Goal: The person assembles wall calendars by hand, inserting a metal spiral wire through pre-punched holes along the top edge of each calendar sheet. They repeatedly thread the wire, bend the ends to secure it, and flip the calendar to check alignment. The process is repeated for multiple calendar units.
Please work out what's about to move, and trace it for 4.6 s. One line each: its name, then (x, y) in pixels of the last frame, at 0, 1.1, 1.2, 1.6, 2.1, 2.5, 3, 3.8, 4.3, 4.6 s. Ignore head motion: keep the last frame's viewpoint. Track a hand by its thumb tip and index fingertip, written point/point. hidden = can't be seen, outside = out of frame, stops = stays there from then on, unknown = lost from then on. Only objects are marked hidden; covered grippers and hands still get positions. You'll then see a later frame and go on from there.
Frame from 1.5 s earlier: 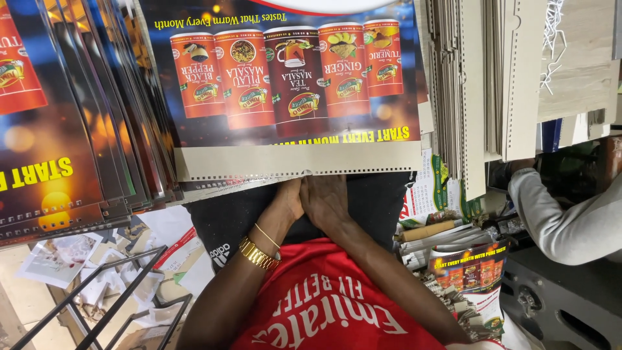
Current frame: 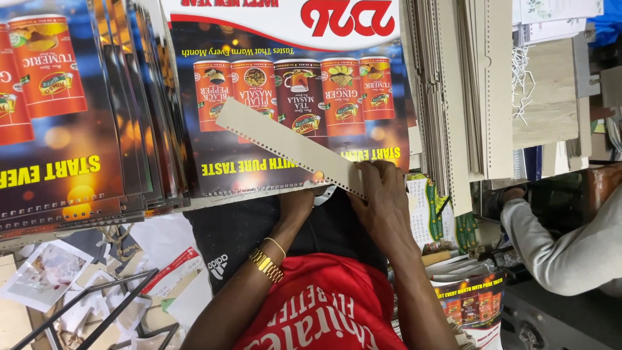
perforated grey cardboard strip: (294, 149) (452, 74) (449, 74) (454, 99) stops
2026 calendar with red spice tins: (294, 60) (294, 60) (294, 60) (299, 51) (302, 49) (302, 47) (304, 42) (294, 45) (290, 50) (290, 49)
left hand: (323, 177)/(309, 167) (337, 221)/(337, 204) (338, 227)/(344, 212) (294, 196)/(292, 160) (287, 182)/(285, 161) (336, 164)/(335, 136) (409, 95)/(370, 69) (408, 106)/(369, 67) (403, 104)/(370, 71) (405, 108)/(372, 73)
right hand: (351, 198)/(359, 165) (439, 136)/(462, 120) (443, 129)/(463, 120) (346, 189)/(346, 161) (450, 151)/(453, 135) (427, 164)/(417, 171) (393, 173)/(398, 180) (390, 175)/(396, 183) (409, 164)/(412, 164) (414, 137)/(420, 111)

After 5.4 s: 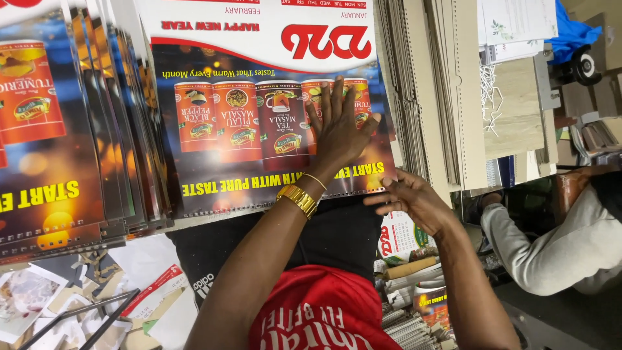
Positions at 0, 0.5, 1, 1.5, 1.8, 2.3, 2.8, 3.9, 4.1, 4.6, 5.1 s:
left hand: (378, 113)/(353, 88) (321, 111)/(315, 83) (294, 129)/(285, 94) (296, 139)/(285, 93) (293, 140)/(286, 93) (296, 139)/(287, 91) (296, 129)/(290, 98) (391, 119)/(355, 90) (388, 112)/(355, 89) (334, 116)/(328, 79) (333, 117)/(328, 77)
right hand: (386, 180)/(375, 174) (390, 177)/(381, 186) (342, 213)/(324, 205) (309, 212)/(300, 213) (287, 221)/(279, 221) (203, 255)/(190, 240) (397, 185)/(385, 190) (416, 157)/(426, 129) (400, 150)/(408, 131) (388, 171)/(381, 167) (380, 201)/(385, 202)

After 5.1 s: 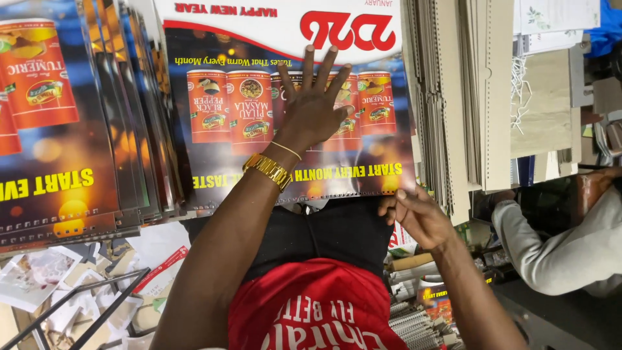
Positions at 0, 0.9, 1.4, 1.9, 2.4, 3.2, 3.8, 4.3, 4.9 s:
2026 calendar with red spice tins: (292, 62) (289, 67) (290, 66) (288, 68) (286, 69) (276, 63) (294, 71) (299, 61) (310, 66)
calendar sheet with yellow-green curry tins: hidden hidden hidden hidden hidden (380, 120) (396, 112) (497, 230) (445, 259)
left hand: (351, 107)/(348, 64) (350, 105)/(346, 64) (351, 105)/(346, 63) (353, 104)/(345, 64) (329, 198)/(324, 132) (267, 172)/(274, 151) (259, 175)/(266, 154) (296, 196)/(305, 177) (304, 207)/(308, 186)
right hand: (396, 198)/(400, 199) (302, 216)/(297, 218) (251, 228)/(241, 221) (251, 220)/(241, 208) (319, 202)/(327, 192) (411, 177)/(431, 176) (421, 205)/(424, 208) (571, 328)/(549, 333) (425, 289)/(420, 285)

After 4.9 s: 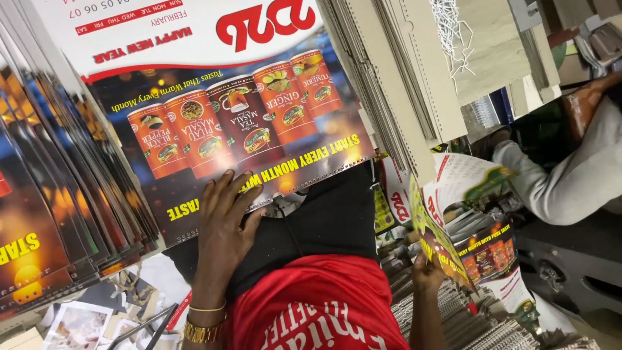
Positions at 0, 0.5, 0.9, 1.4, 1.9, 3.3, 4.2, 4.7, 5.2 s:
2026 calendar with red spice tins: (224, 72) (222, 73) (224, 76) (235, 85) (240, 87) (236, 65) outside outside outside
left hand: (265, 209)/(261, 187) (261, 207)/(257, 191) (258, 205)/(260, 191) (164, 281)/(150, 270) (176, 262)/(170, 253) (186, 246)/(206, 268) outside outside (197, 257)/(185, 247)
right hand: (437, 253)/(431, 251) (377, 217)/(370, 216) (389, 186)/(389, 167) (361, 164)/(377, 140) (355, 170)/(373, 146) (349, 166)/(346, 188) (183, 293)/(178, 266) unknown

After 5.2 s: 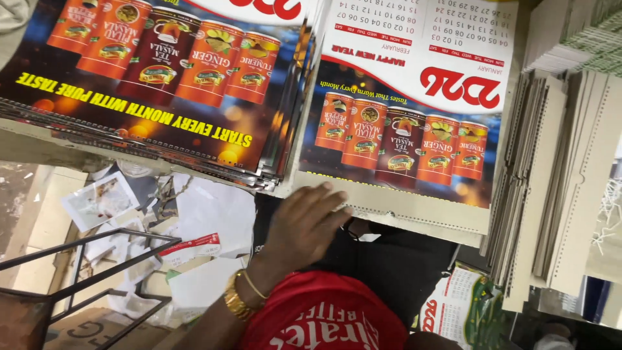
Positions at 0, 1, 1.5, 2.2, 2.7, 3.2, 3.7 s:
2026 calendar with red spice tins: (408, 102) (408, 102) (390, 102) (374, 103) stops
left hand: (334, 214)/(339, 201) (312, 208)/(320, 201) (296, 202)/(304, 211) (309, 206)/(308, 205) (304, 211)/(304, 211) (298, 197)/(307, 207) (298, 209)/(310, 214)
right hand: (490, 344)/(475, 325) (368, 199)/(372, 198) (353, 221)/(357, 213) (307, 193)/(305, 195) (304, 205)/(306, 201) (305, 201)/(309, 198) (314, 183)/(306, 174)

